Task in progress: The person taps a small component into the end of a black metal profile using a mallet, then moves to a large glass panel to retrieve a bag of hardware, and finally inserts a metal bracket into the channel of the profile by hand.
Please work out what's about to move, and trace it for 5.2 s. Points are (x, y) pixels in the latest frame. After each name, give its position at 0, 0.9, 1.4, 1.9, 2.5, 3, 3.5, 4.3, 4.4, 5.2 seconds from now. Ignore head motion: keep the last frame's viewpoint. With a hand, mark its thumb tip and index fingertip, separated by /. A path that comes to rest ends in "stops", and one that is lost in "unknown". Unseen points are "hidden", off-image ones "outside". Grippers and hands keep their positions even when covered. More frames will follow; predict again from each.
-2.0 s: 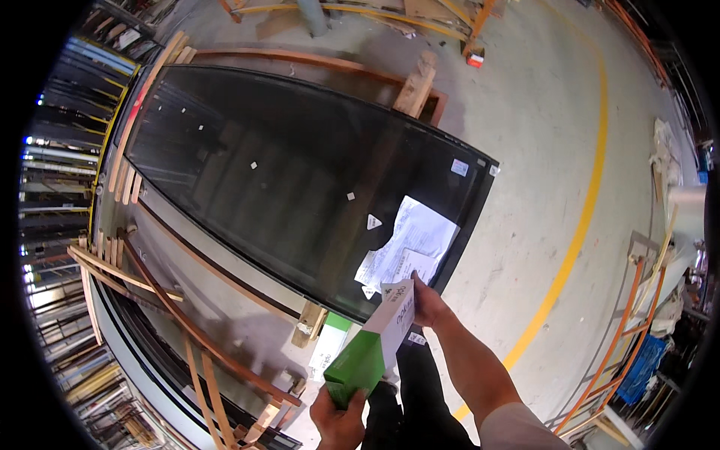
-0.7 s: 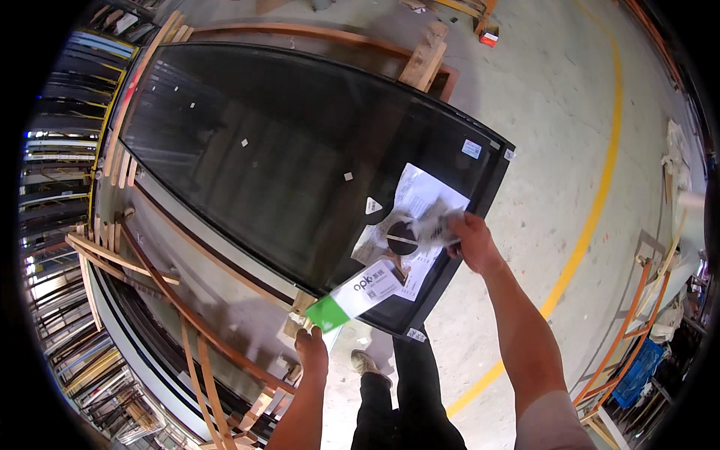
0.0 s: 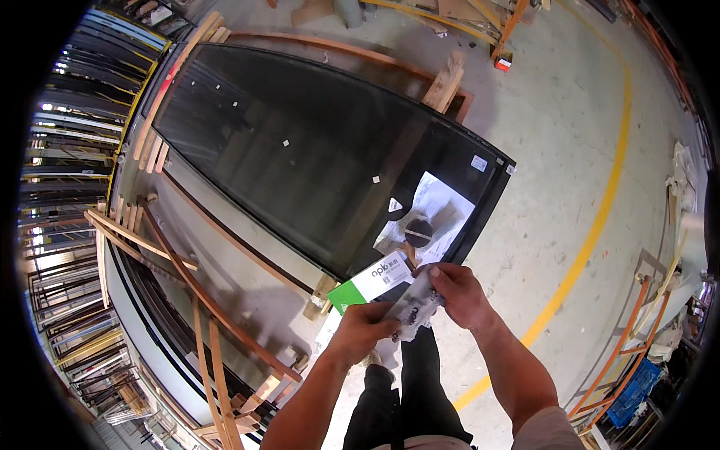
green and white cardboard box: (369, 283) (369, 283) (367, 285) (372, 302) (339, 305) (339, 314) (328, 303) (322, 307) (324, 307) (340, 317)
long printed plastic hardware bag: (414, 307) (458, 237) (440, 185) stops
small clear bag of black parts: hidden hidden hidden hidden (378, 268) (385, 275) (406, 268) (430, 271) stops
left hand: (396, 326)/(400, 312) (384, 369)/(385, 370) (322, 311)/(328, 315) (336, 341)/(323, 327) (299, 341)/(294, 333) (301, 339)/(301, 335) (291, 331)/(292, 327) (280, 338)/(287, 333) (281, 338)/(288, 333) (298, 349)/(301, 342)
right hand: (431, 270)/(420, 282) (460, 237)/(460, 237) (404, 264)/(406, 258) (413, 265)/(408, 265) (441, 262)/(437, 262) (397, 262)/(400, 265) (409, 261)/(407, 260) (433, 279)/(431, 262) (433, 278)/(431, 262) (439, 270)/(429, 249)

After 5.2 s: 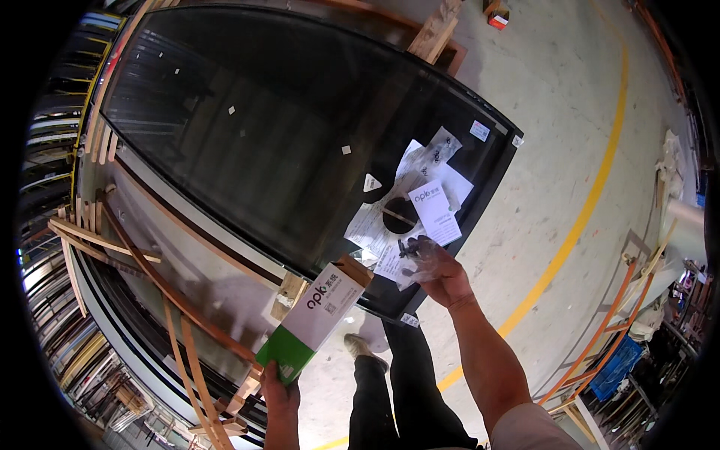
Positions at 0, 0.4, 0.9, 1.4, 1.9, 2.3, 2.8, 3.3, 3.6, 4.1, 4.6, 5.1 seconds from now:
green and white cardboard box: (313, 322) (313, 323) (333, 335) (368, 347) (398, 332) (411, 295) (384, 297) (384, 297) (384, 297) hidden hidden hidden
long printed plastic hardware bag: (433, 155) (433, 155) (441, 196) (449, 214) (462, 202) (462, 202) (462, 202) (462, 202) (462, 202) hidden hidden hidden
black banded strip roll: (399, 216) (399, 216) (399, 216) (399, 216) (414, 165) (390, 174) (390, 174) (390, 174) (390, 174) hidden hidden hidden
white OPK leaflet: (434, 213) (435, 210) (441, 140) (441, 140) (441, 140) (441, 140) (441, 140) (441, 140) (441, 140) (441, 140) hidden hidden
small clear bag of black parts: (416, 260) (373, 256) (373, 256) (373, 256) (373, 256) (373, 256) hidden hidden hidden hidden hidden hidden
translucent plastic bracket bag: (369, 224) (369, 224) (369, 224) (369, 224) (369, 224) (389, 214) (370, 285) outside hidden hidden outside outside
left hand: (270, 362)/(273, 352) (272, 366)/(276, 357) (290, 375)/(293, 366) (318, 378)/(321, 369) (348, 358)/(351, 349) (372, 321)/(374, 309) (375, 295)/(376, 279) (328, 409)/(341, 400) outside outside outside outside
right hand: (432, 268)/(417, 240) (438, 230)/(454, 218) (456, 201)/(458, 185) (460, 206)/(451, 195) (405, 184)/(420, 173) (409, 211)/(419, 203) (403, 254)/(397, 258) (409, 386)/(398, 394) outside unknown

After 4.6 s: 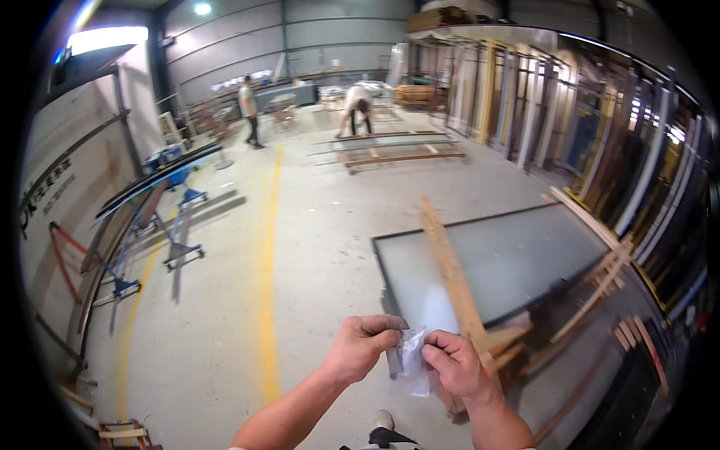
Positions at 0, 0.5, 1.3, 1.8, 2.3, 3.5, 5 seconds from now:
translucent plastic bracket bag: (411, 360) (278, 243) (256, 174) (255, 143) hidden hidden (217, 116)
left hand: (395, 336)/(405, 329) (285, 254)/(281, 247) (264, 190)/(261, 193) (260, 160)/(259, 164) (251, 135)/(250, 138) (235, 125)/(234, 125) (218, 127)/(217, 129)
right hand: (421, 353)/(414, 352) (291, 262)/(295, 257) (267, 186)/(268, 185) (265, 154)/(264, 154) (254, 137)/(256, 136) (237, 125)/(235, 127) (222, 123)/(218, 125)

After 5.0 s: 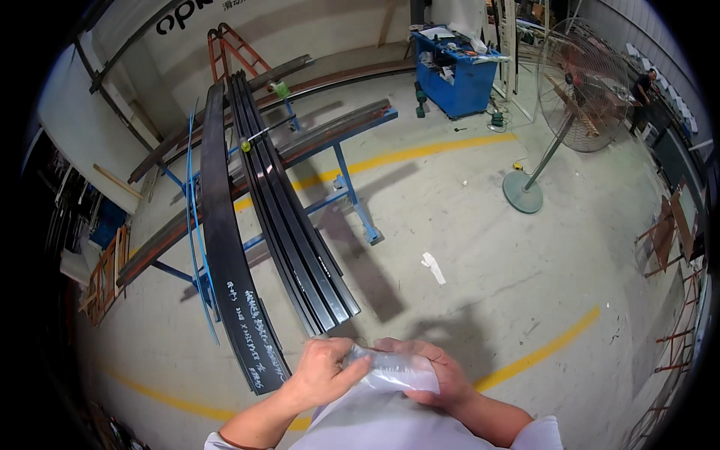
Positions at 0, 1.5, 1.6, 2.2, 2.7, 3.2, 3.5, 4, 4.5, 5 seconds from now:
translucent plastic bracket bag: (394, 371) hidden hidden hidden hidden (397, 310) (401, 320) (396, 300) (383, 313) (389, 312)
left hand: (364, 361)/(348, 360) (372, 316)/(360, 327) (371, 311)/(361, 322) (393, 348)/(381, 338) (380, 356)/(372, 345) (379, 299)/(367, 310) (393, 316)/(374, 324) (380, 300)/(388, 304) (379, 299)/(387, 289) (386, 298)/(393, 289)
right hand: (408, 382)/(395, 352) (405, 356)/(391, 341) (409, 345)/(400, 335) (390, 346)/(392, 333) (377, 361)/(384, 351) (408, 327)/(397, 295) (433, 321)/(403, 302) (410, 329)/(397, 314) (407, 333)/(404, 328) (417, 330)/(407, 331)

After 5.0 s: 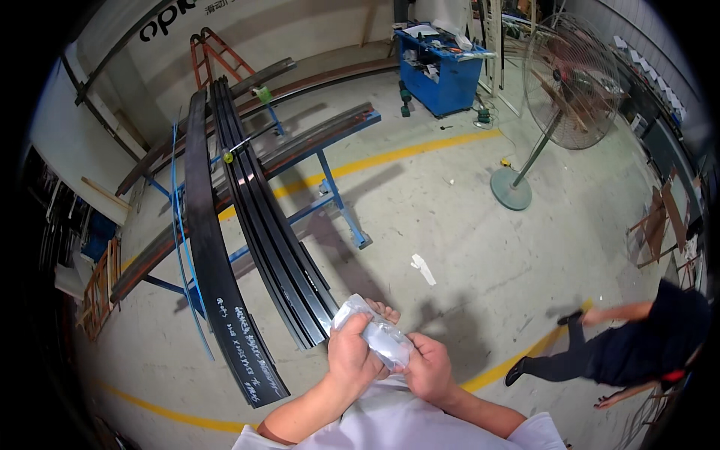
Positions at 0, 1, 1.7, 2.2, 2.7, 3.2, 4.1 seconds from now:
translucent plastic bracket bag: (374, 331) (410, 374) (314, 306) (321, 308) (323, 342) (372, 340) (363, 315)
small metal bracket: hidden hidden (338, 289) (334, 270) (335, 301) (307, 305) (312, 311)
left hand: (369, 317)/(376, 308) (400, 366)/(397, 355) (293, 308)/(294, 300) (308, 318)/(305, 312) (320, 326)/(314, 331) (363, 330)/(363, 339) (353, 305)/(355, 312)
right hand: (401, 347)/(392, 348) (412, 370)/(402, 363) (340, 299)/(336, 293) (344, 271)/(327, 270) (344, 288)/(336, 307) (310, 295)/(301, 307) (310, 303)/(309, 314)

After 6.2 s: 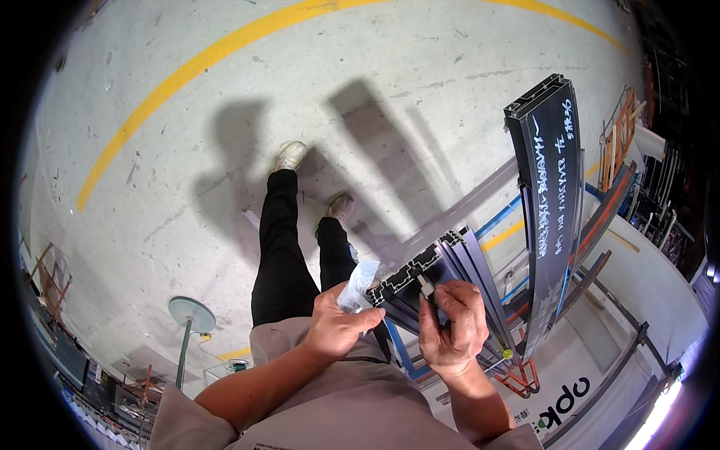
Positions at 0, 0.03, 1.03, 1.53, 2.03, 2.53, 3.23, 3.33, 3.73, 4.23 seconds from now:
translucent plastic bracket bag: (359, 287) (359, 287) (354, 284) (352, 284) (351, 284) (352, 282) (351, 282) (352, 282) (319, 271) hidden
small metal bracket: (426, 288) (426, 288) (456, 265) (451, 259) (458, 272) (458, 269) (433, 297) (433, 299) (454, 335) hidden
left hand: (383, 310)/(379, 290) (383, 310)/(379, 290) (377, 315)/(373, 292) (379, 314)/(375, 291) (375, 318)/(374, 292) (374, 316)/(373, 291) (374, 315)/(372, 290) (376, 315)/(373, 290) (338, 289)/(338, 283) (343, 365)/(337, 353)
right hand: (427, 298)/(441, 294) (427, 298)/(440, 295) (460, 274)/(473, 270) (453, 273)/(468, 267) (461, 284)/(475, 271) (453, 278)/(468, 264) (433, 306)/(447, 296) (433, 307)/(447, 299) (429, 311)/(442, 298) (357, 392)/(361, 388)

